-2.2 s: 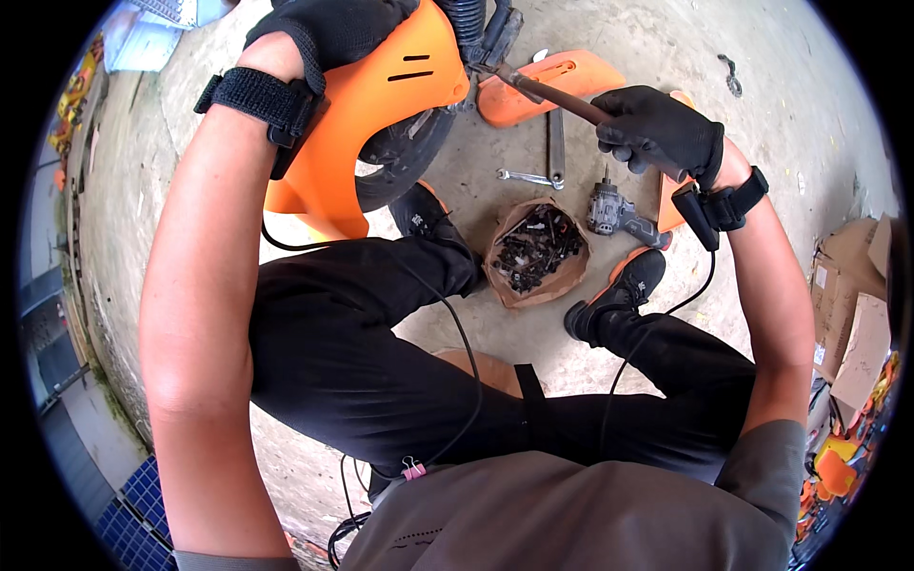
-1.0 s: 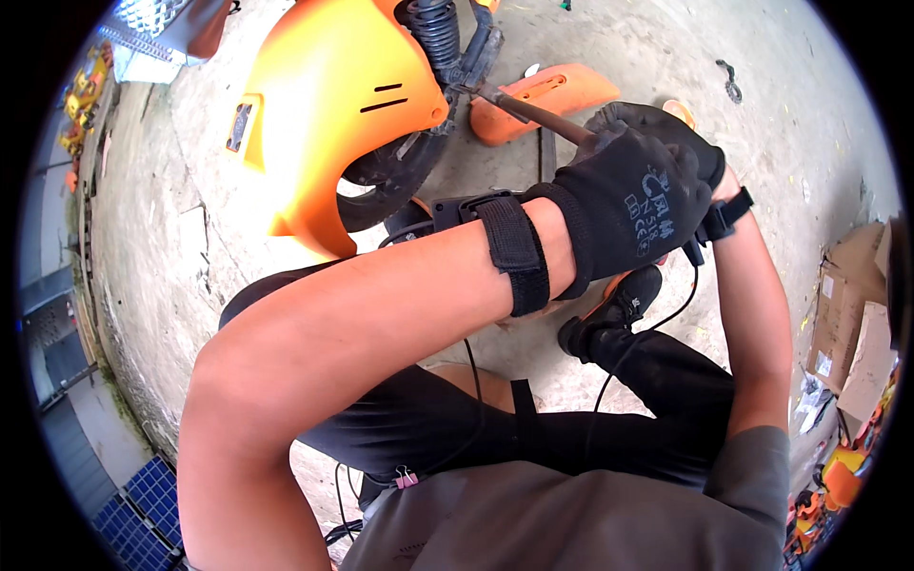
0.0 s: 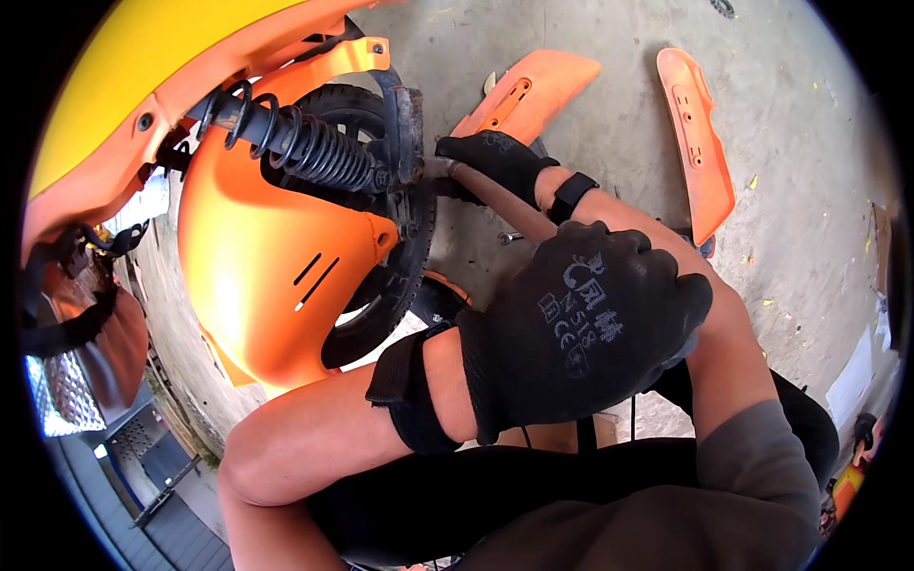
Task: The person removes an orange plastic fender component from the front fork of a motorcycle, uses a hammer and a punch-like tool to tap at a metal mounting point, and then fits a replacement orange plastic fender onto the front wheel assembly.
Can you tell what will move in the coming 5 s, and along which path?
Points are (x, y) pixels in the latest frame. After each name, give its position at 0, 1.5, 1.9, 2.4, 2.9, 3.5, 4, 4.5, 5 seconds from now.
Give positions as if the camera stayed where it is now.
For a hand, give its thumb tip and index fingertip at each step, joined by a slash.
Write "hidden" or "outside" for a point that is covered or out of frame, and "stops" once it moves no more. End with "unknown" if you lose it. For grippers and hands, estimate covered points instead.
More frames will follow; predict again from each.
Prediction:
hammer with rusty pipe handle: (514, 208) (512, 207) (475, 190) (511, 220) (517, 221) (504, 215) (494, 213) (481, 213) (491, 211)
left hand: (655, 330)/(656, 309) (638, 343)/(637, 323) (638, 304)/(628, 265) (237, 148)/(240, 89) (276, 124)/(285, 67) (262, 67)/(278, 81) (278, 87)/(283, 78) (271, 89)/(267, 60) (272, 97)/(272, 72)
right hand: (452, 169)/(447, 166) (480, 196)/(463, 165) (525, 283)/(500, 244) (532, 299)/(522, 277) (553, 303)/(540, 295) (542, 316)/(536, 297) (549, 325)/(534, 301) (550, 303)/(536, 287) (555, 287)/(543, 281)

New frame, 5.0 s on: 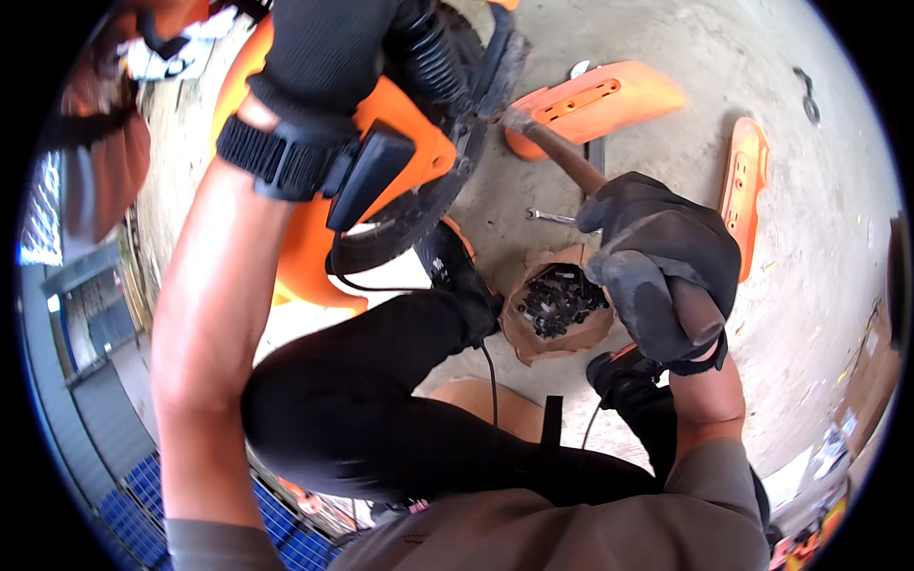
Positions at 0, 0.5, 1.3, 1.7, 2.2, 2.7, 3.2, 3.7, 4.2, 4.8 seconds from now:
hammer with rusty pipe handle: (588, 178) (613, 169) (647, 173) (647, 194) (642, 205) (554, 155) (634, 160) (573, 155) (573, 155) (553, 165)
left hand: outside (365, 7)/outside outside outside outside outside outside outside outside outside
right hand: (619, 272)/(610, 261) (604, 263)/(613, 211) (654, 155)/(649, 159) (656, 199)/(649, 195) (595, 226)/(580, 235) (535, 210)/(500, 230) (608, 214)/(550, 219) (554, 212)/(508, 229) (557, 222)/(518, 229) (531, 222)/(496, 240)

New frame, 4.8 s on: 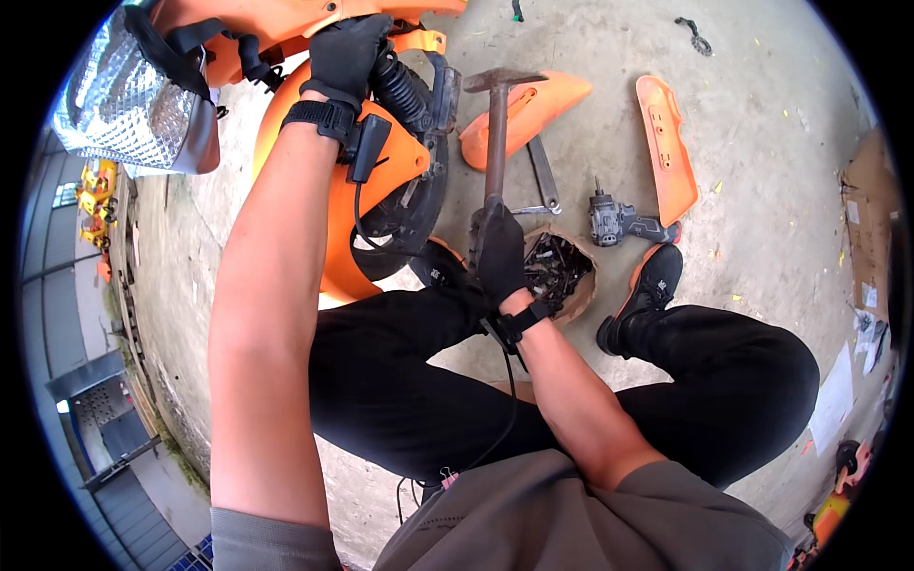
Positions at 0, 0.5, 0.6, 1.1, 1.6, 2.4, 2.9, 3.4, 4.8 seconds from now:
hammer with rusty pipe handle: (497, 150) (577, 125) (536, 147) (489, 161) (484, 159) (498, 150) (489, 150) (496, 158) (578, 145)
left hand: (377, 39)/(389, 22) (377, 35)/(386, 21) (379, 27)/(388, 19) (374, 36)/(384, 25) (366, 42)/(379, 21) (371, 35)/(378, 29) (372, 40)/(385, 16) (356, 49)/(369, 27) (364, 44)/(377, 24)
right hand: (493, 195)/(472, 220) (533, 178)/(508, 191) (516, 188)/(500, 200) (489, 200)/(471, 226) (484, 202)/(467, 228) (498, 190)/(478, 216) (491, 192)/(470, 218) (494, 194)/(475, 221) (683, 192)/(684, 194)

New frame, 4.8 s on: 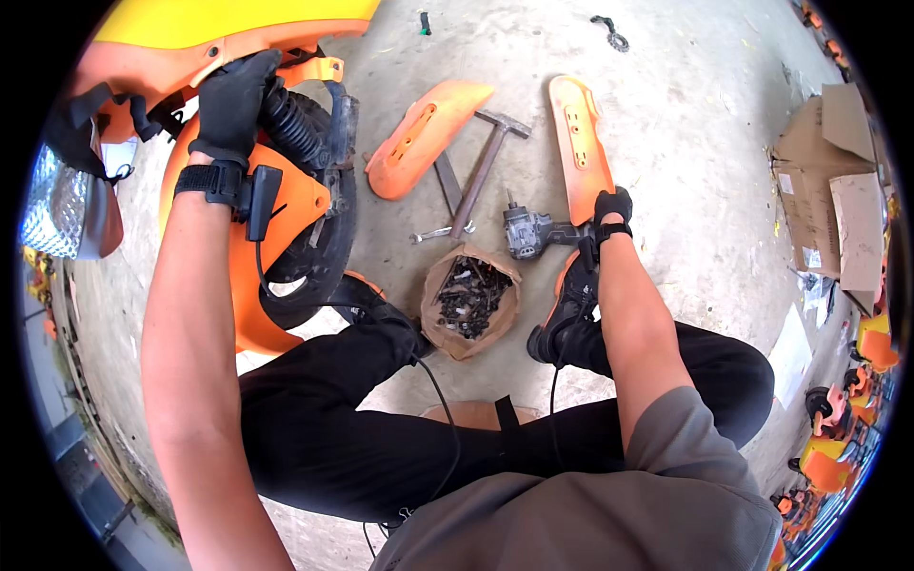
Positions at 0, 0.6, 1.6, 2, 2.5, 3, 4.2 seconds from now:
orange plastic slotted side cover: (423, 136) (413, 134) (362, 124) (352, 131) (352, 128) (343, 132) (335, 136)
left hand: (261, 79)/(274, 55) (267, 78)/(280, 51) (276, 72)/(282, 70) (247, 102)/(267, 57) (274, 139)/(239, 92) (318, 233)/(319, 173) (300, 235)/(316, 174)
right hand: (604, 190)/(605, 192) (428, 129)/(459, 140) (388, 125)/(377, 123) (370, 133)/(358, 130) (352, 130)/(339, 123) (340, 135)/(331, 126) (345, 136)/(334, 130)

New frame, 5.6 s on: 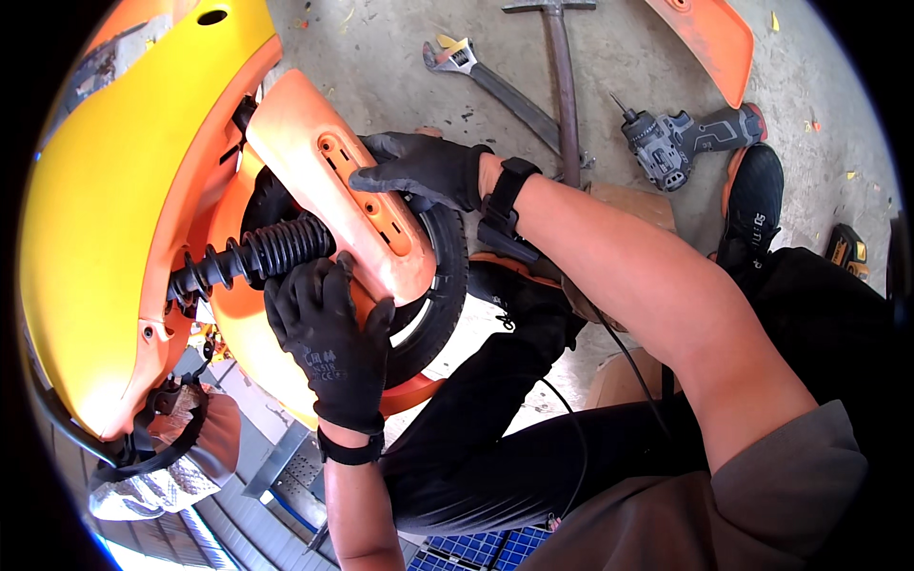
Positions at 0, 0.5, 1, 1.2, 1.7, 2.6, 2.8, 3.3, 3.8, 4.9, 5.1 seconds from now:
left hand: (378, 305)/(348, 260) (364, 295)/(345, 261) (364, 291)/(345, 262) (365, 289)/(340, 261) (363, 292)/(337, 261) (364, 293)/(337, 262) (363, 292)/(336, 259) (363, 290)/(333, 256) (346, 287)/(338, 258) stops
right hand: (347, 184)/(346, 162) (346, 182)/(345, 169) (346, 183)/(350, 175) (348, 183)/(352, 176) stops

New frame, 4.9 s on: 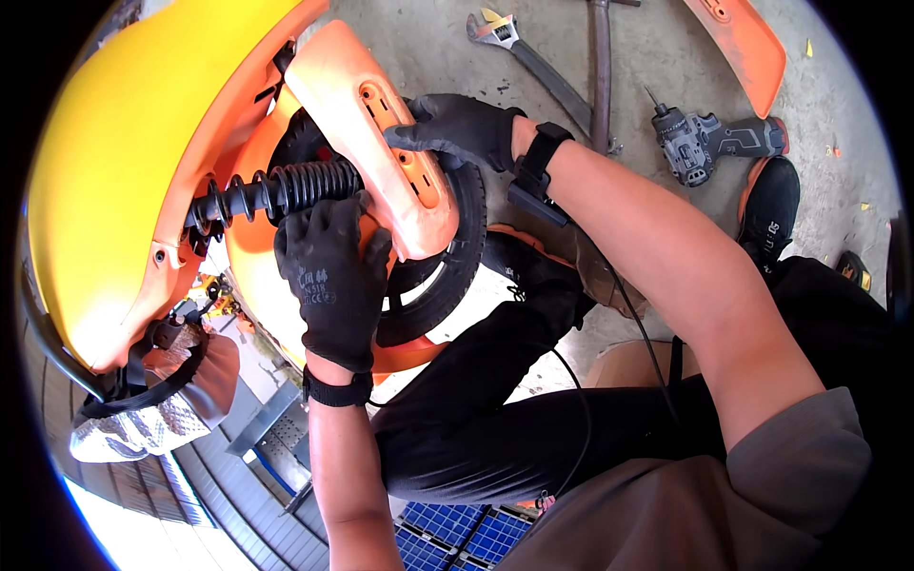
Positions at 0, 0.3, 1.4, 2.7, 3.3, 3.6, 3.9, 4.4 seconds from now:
orange plastic slotted side cover: (374, 137) (375, 137) (417, 91) (374, 130) stops
right hand: (383, 141)/(386, 132) (385, 141)/(391, 132) (430, 86)/(424, 85) (383, 129)/(400, 122) (385, 131)/(402, 125) (385, 138)/(401, 127) stops

